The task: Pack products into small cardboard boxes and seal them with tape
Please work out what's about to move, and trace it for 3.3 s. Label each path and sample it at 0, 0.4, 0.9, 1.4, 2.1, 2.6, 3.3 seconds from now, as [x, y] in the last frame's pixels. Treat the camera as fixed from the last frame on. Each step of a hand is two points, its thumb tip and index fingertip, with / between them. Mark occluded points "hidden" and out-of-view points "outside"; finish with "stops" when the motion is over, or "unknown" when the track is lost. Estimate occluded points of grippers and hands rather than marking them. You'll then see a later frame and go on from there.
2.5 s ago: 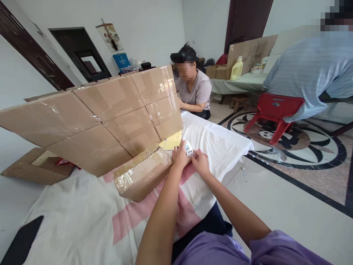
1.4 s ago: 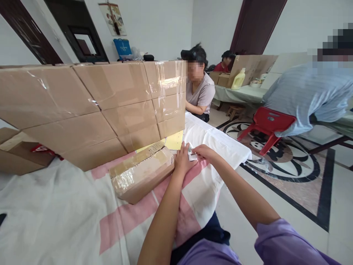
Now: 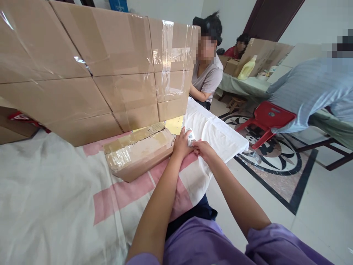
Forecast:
left hand: [193, 145]/[190, 132] [193, 145]/[190, 132] [193, 145]/[191, 133] [192, 145]/[190, 132] [192, 145]/[190, 133] [193, 145]/[191, 133] [189, 147]/[189, 142]

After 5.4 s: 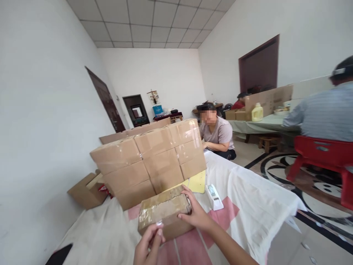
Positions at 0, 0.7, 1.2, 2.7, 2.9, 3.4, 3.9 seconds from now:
small taped cardboard box: [165, 215] [153, 211] [153, 212] [163, 212] [164, 211] [165, 211] [169, 213]
strip of clear tape: [159, 225] [163, 217] hidden hidden hidden hidden hidden
left hand: [162, 229]/[163, 228] [161, 217]/[167, 221] [158, 221]/[153, 207] [169, 226]/[166, 210] [168, 223]/[166, 205] [170, 221]/[166, 207] [170, 218]/[170, 204]
right hand: [179, 217]/[180, 194] [166, 211]/[158, 210] [160, 192]/[162, 197] [165, 202]/[162, 199] [165, 201]/[162, 198] [166, 201]/[164, 197] [166, 203]/[165, 197]

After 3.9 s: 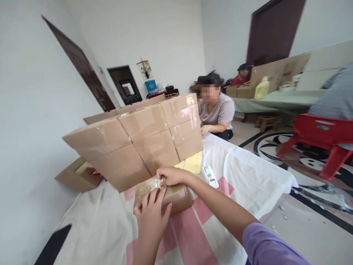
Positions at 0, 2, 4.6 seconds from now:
small taped cardboard box: [164, 197] [170, 195] [187, 134]
left hand: [165, 201]/[165, 188] [163, 191]/[161, 189] [91, 196]/[74, 198]
right hand: [161, 186]/[160, 180] [166, 185]/[162, 178] [166, 150]/[164, 141]

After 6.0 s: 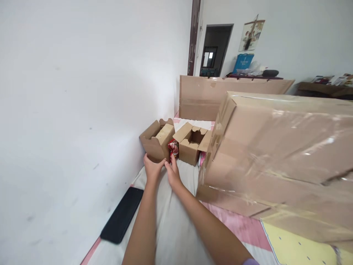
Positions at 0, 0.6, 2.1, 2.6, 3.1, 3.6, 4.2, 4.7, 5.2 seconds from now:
small cardboard box with flaps: [158, 141] outside hidden hidden hidden hidden hidden hidden hidden
red snack packet: [173, 149] outside hidden hidden outside hidden hidden hidden hidden
left hand: [165, 158]/[148, 151] outside/[129, 243] unknown
right hand: [167, 161]/[172, 153] outside unknown

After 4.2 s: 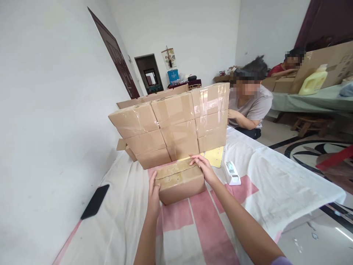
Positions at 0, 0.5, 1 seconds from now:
left hand: [157, 182]/[155, 171] [160, 181]/[162, 176] [181, 183]/[179, 173]
right hand: [195, 157]/[190, 156] [199, 160]/[192, 164] [206, 158]/[200, 154]

